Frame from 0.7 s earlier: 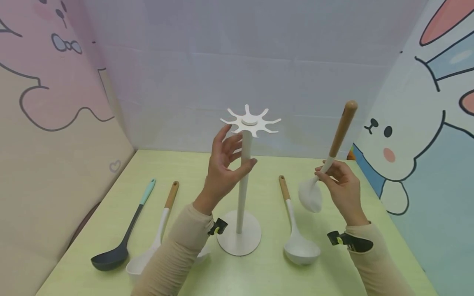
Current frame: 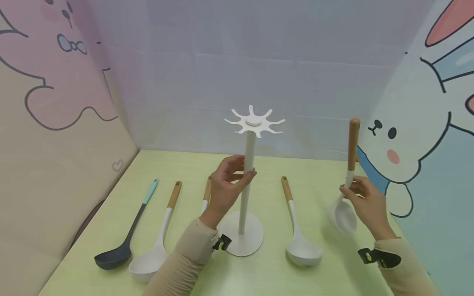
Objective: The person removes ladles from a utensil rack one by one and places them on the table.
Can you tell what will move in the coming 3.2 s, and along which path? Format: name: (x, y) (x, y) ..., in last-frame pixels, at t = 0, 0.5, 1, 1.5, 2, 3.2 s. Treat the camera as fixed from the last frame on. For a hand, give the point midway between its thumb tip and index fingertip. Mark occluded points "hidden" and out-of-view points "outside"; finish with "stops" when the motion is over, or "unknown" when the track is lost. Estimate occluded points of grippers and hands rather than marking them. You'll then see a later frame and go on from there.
white spoon with wooden handle: (349, 178) (345, 200) (341, 216) (336, 220) (335, 224) (330, 225)
right hand: (342, 184) (340, 202) (336, 217) (331, 218) (330, 220) (327, 222)

